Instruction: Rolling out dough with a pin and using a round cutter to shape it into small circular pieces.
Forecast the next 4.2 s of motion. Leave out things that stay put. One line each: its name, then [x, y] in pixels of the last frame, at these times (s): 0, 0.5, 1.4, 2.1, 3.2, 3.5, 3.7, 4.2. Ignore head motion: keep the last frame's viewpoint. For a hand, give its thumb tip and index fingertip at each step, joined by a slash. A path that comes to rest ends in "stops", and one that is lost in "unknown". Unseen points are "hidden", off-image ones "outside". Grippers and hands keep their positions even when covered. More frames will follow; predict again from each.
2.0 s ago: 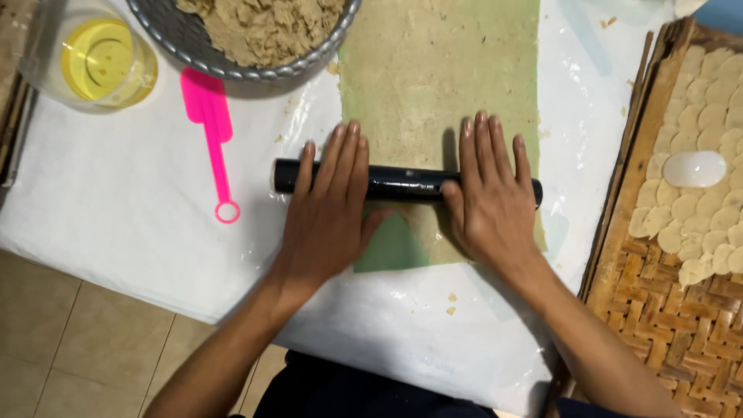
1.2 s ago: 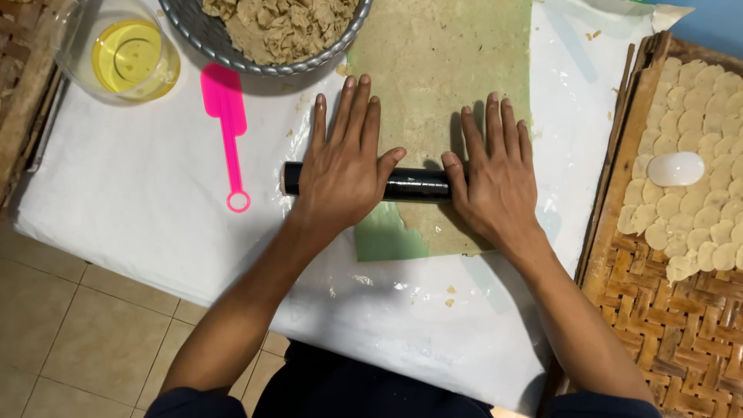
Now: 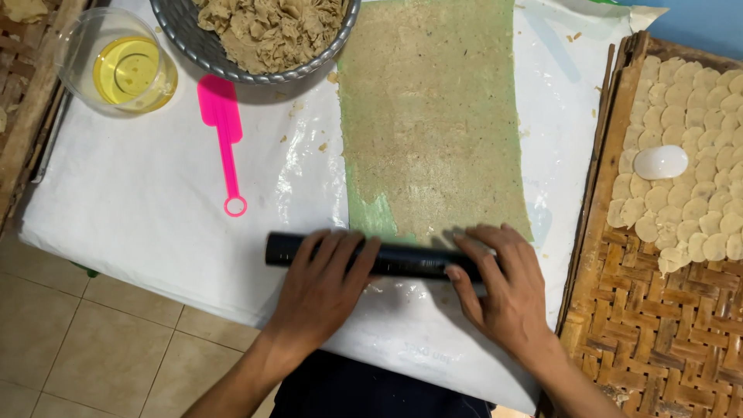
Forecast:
black rolling pin: [395, 259] [398, 143] [401, 229] [448, 212] [493, 275] [400, 202] [390, 196] [404, 198]
left hand: [378, 272]/[373, 234] [391, 117]/[371, 68] [388, 284]/[365, 235] [437, 233]/[426, 196] [429, 315]/[420, 272] [380, 261]/[384, 244] [374, 259]/[376, 239] [384, 260]/[381, 238]
right hand: [448, 264]/[461, 236] [429, 117]/[454, 75] [490, 275]/[480, 236] [485, 169]/[494, 133] [620, 287]/[587, 267] [525, 254]/[517, 244] [518, 249]/[509, 246] [484, 255]/[474, 250]

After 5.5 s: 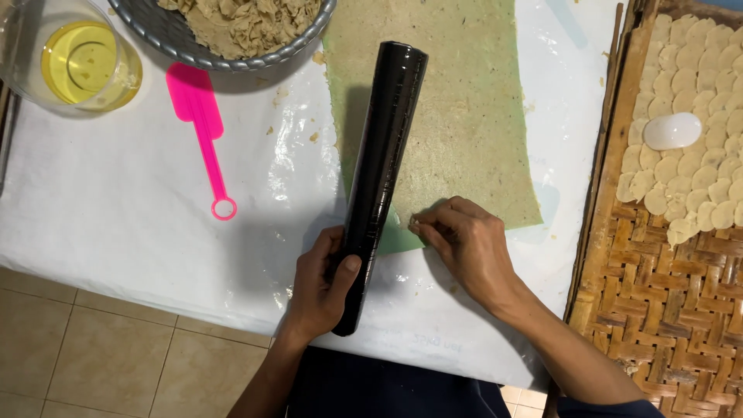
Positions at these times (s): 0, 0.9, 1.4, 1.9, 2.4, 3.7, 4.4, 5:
black rolling pin: [374, 192] [414, 181] [408, 202] [403, 200] [407, 246] [341, 183] [304, 191] [302, 183]
left hand: [355, 258]/[362, 241] [372, 268]/[357, 231] [378, 225]/[385, 182] [391, 218]/[356, 159] [380, 261]/[370, 225] [330, 227]/[297, 198] [299, 220]/[269, 195] [290, 211]/[260, 190]
right hand: [418, 228]/[415, 224] [432, 241]/[438, 228] [433, 224]/[446, 214] [417, 180]/[432, 122] [438, 275]/[439, 211] [402, 189]/[392, 181] [377, 191]/[372, 184] outside

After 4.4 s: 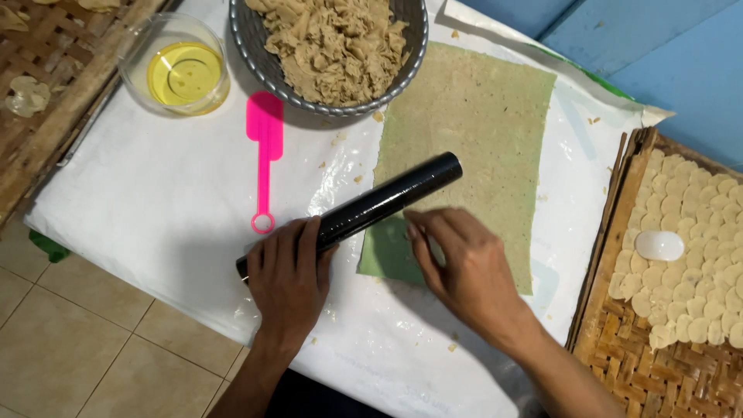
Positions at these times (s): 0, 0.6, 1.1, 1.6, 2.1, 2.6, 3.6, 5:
black rolling pin: [351, 218] [349, 212] [347, 211] [356, 210] [354, 206] [351, 205] [414, 240] [419, 223]
left hand: [342, 242]/[319, 216] [330, 235]/[313, 210] [329, 232]/[313, 207] [344, 237]/[324, 209] [343, 233]/[319, 209] [342, 232]/[316, 207] [387, 256]/[387, 218] [405, 210]/[384, 159]
right hand: [415, 230]/[411, 224] [310, 20]/[321, 52] [357, 43]/[360, 33] [425, 236]/[416, 224] [404, 221]/[399, 214] [417, 257]/[415, 253] [452, 272]/[465, 271] [443, 185]/[471, 144]

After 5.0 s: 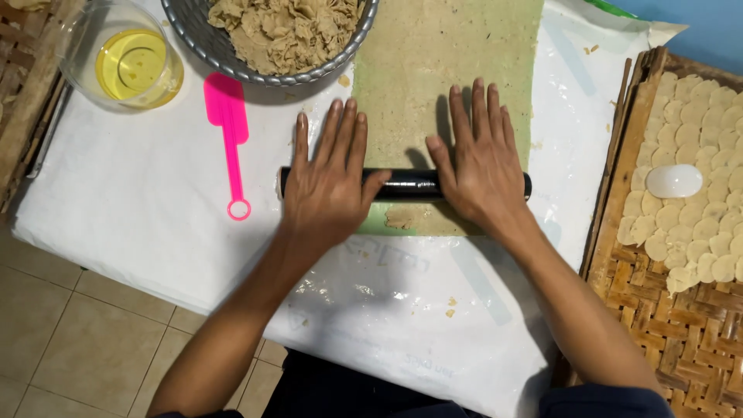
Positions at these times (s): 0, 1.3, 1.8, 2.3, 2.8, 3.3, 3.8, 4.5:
black rolling pin: [405, 183] [402, 261] [409, 281] [410, 277] [389, 233] [390, 217] [389, 264] [390, 276]
left hand: [388, 171]/[360, 114] [368, 281]/[354, 265] [376, 296]/[362, 294] [378, 290]/[372, 258] [365, 243]/[365, 210] [378, 231]/[356, 173] [355, 302]/[342, 281] [362, 292]/[335, 261]
right hand: [428, 139]/[459, 88] [440, 282]/[451, 242] [407, 273]/[399, 256] [383, 231]/[380, 220] [410, 212]/[412, 204] [408, 199]/[416, 147] [411, 313]/[417, 265] [383, 282]/[365, 265]

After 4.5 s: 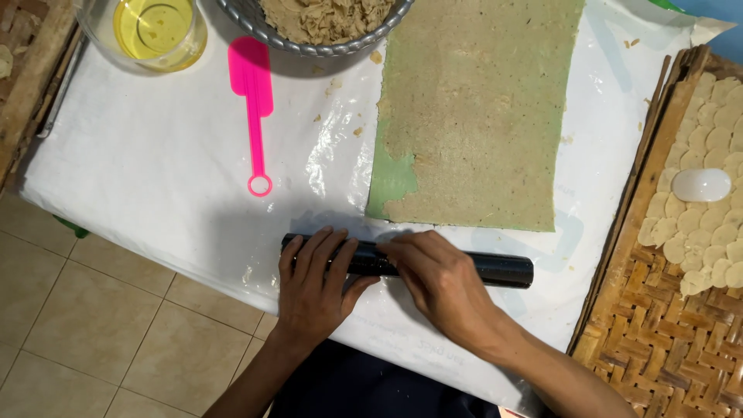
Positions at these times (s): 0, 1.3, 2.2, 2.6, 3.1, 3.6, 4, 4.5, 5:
black rolling pin: [406, 260] [442, 257] [457, 99] [468, 95] [475, 89] [486, 86] [495, 86] stops
left hand: [377, 274]/[352, 241] [396, 270]/[386, 230] [414, 122]/[396, 101] [415, 114]/[405, 91] [414, 114]/[404, 87] [427, 111]/[408, 91] [411, 110]/[409, 97] [435, 113]/[417, 75] [430, 112]/[417, 89]
right hand: [400, 264]/[383, 246] [591, 240]/[598, 230] outside outside outside outside outside outside outside

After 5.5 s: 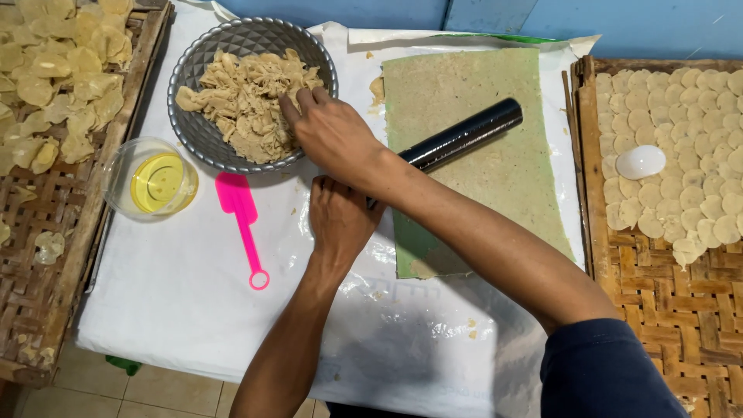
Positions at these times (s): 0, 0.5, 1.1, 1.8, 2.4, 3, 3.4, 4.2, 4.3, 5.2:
black rolling pin: [428, 152] [406, 136] [409, 140] [410, 144] [426, 167] [412, 201] [418, 176] [417, 191] [419, 198] [421, 234]
small lump of dough: hidden [434, 204] [402, 211] [399, 213] [402, 209] [405, 215] [408, 220] [408, 220] [408, 220] hidden
left hand: [383, 189]/[365, 181] [380, 182]/[345, 166] [381, 183]/[347, 165] [381, 186]/[348, 167] [383, 204]/[366, 173] [390, 218]/[380, 180] [385, 165]/[358, 134] [397, 197]/[374, 153] [391, 217]/[381, 171] [389, 266]/[390, 239]
right hand: [310, 118]/[290, 103] [430, 207]/[435, 185] [408, 218]/[401, 208] [416, 235]/[400, 216] [418, 241]/[397, 216] [423, 196]/[425, 156] [417, 143]/[427, 105] [424, 171]/[432, 132] [431, 186]/[437, 148] [448, 246]/[453, 199]

